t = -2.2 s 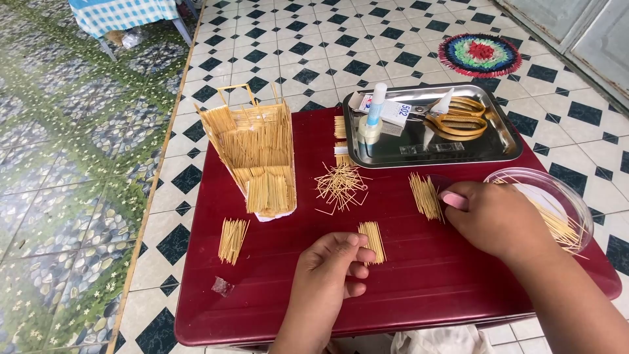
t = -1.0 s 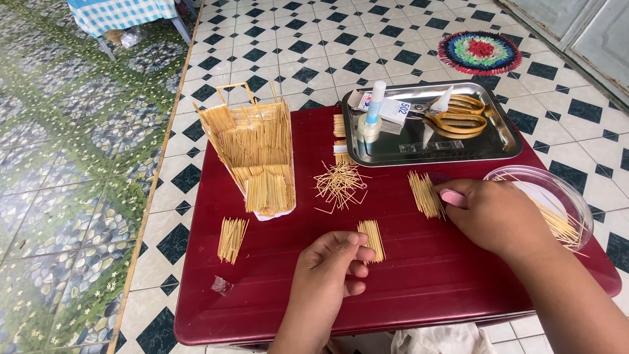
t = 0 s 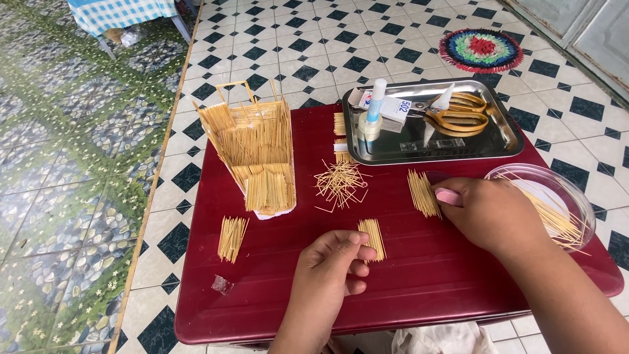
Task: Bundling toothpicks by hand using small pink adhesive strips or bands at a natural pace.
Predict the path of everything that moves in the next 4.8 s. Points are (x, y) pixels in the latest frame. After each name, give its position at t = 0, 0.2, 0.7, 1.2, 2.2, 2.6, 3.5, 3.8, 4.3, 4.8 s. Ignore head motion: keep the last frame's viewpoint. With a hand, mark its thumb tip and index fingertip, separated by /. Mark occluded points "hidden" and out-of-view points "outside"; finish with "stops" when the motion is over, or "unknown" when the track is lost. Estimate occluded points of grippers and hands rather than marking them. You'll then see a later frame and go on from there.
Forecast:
pink nail file strip: (448, 197) (448, 196) (448, 196) (453, 191) (538, 181) (542, 174) (401, 244) (384, 251) (389, 214) (382, 244)
single toothpick: hidden hidden hidden hidden hidden hidden (361, 232) (375, 244) stops
left hand: (355, 236)/(369, 242) (354, 237)/(369, 241) (355, 238)/(369, 242) (353, 236)/(369, 241) (353, 237)/(369, 242) (351, 238)/(368, 242) (366, 247)/(370, 245) (378, 263)/(375, 265) (371, 260)/(375, 259) (369, 259)/(376, 260)
right hand: (443, 201)/(442, 195) (442, 201)/(442, 194) (440, 199)/(440, 194) (445, 196)/(445, 190) (525, 193)/(550, 196) (527, 186)/(549, 192) (406, 238)/(388, 245) (397, 254)/(387, 259) (395, 221)/(394, 232) (397, 244)/(389, 257)

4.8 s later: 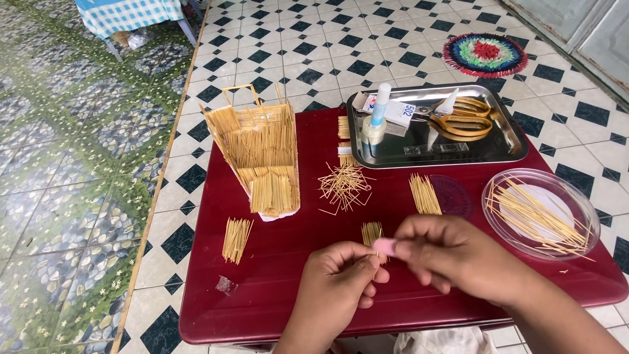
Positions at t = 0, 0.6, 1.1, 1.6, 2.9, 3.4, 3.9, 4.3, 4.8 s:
pink nail file strip: (388, 247) (389, 246) (390, 224) (389, 241) (409, 256) stops
single toothpick: (379, 246) (373, 254) (381, 261) (376, 261) (379, 255) stops
right hand: (403, 247)/(396, 260) (402, 247)/(390, 257) (401, 233)/(396, 240) (402, 239)/(396, 256) (384, 294)/(372, 226) stops

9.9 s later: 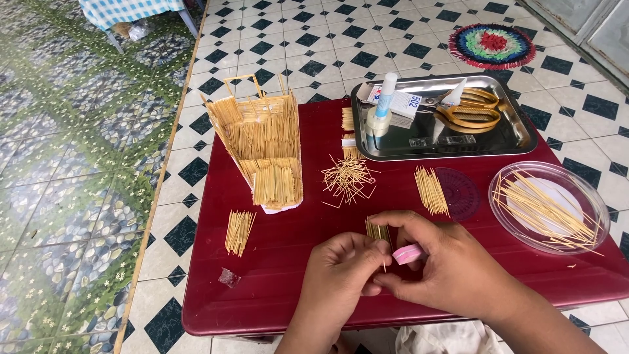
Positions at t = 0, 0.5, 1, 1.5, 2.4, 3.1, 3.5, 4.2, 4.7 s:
pink nail file strip: (408, 254) (411, 252) (409, 253) (410, 252) (428, 226) (547, 183) (538, 183) (548, 179) (551, 173)
left hand: (381, 250)/(385, 253) (389, 260)/(387, 261) (387, 259)/(389, 262) (388, 258)/(385, 262) (362, 257)/(361, 243) (363, 256)/(364, 248) stops
right hand: (388, 285)/(373, 223) (390, 283)/(376, 220) (389, 285)/(376, 221) (388, 284)/(376, 216) (415, 236)/(402, 189) (529, 206)/(550, 205) (523, 188)/(545, 193) (538, 180)/(560, 189) (542, 183)/(559, 189)

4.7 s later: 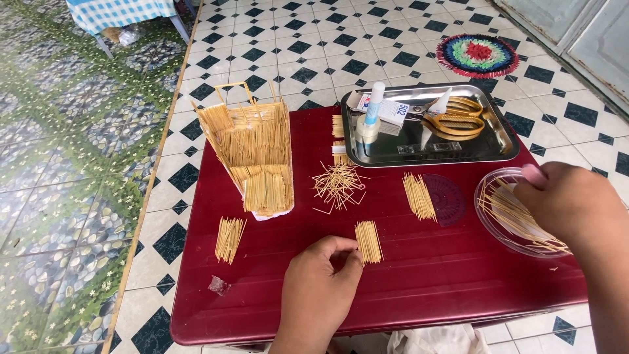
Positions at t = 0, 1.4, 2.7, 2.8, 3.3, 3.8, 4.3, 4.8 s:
pink nail file strip: (535, 176) (380, 239) (379, 251) (384, 222) (416, 216) (395, 254) (396, 238) (384, 253)
single toothpick: hidden (375, 240) (377, 242) (374, 244) (372, 238) (370, 248) (369, 251) (379, 245)
left hand: (355, 261)/(357, 252) (373, 264)/(377, 259) (380, 262)/(374, 265) (376, 265)/(371, 263) (371, 254)/(373, 256) (366, 248)/(371, 251) (370, 249)/(374, 247) (381, 261)/(378, 263)
right hand: (527, 187)/(543, 192) (391, 245)/(384, 251) (385, 256)/(389, 271) (389, 230)/(392, 247) (418, 228)/(397, 221) (400, 269)/(389, 276) (403, 238)/(390, 252) (394, 253)/(402, 277)

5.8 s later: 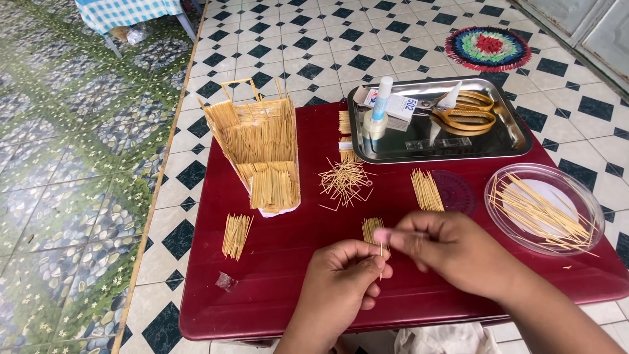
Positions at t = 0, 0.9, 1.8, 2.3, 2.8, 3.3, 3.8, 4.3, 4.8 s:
pink nail file strip: (387, 236) (413, 249) (411, 252) (410, 254) (410, 254) (411, 256) (412, 254) (415, 252) (422, 251)
right hand: (393, 241)/(391, 255) (391, 295)/(374, 229) (391, 303)/(372, 230) (389, 299)/(372, 232) (389, 298)/(374, 233) (389, 298)/(374, 234) (390, 297)/(376, 233) (396, 293)/(382, 233) (401, 276)/(389, 245)

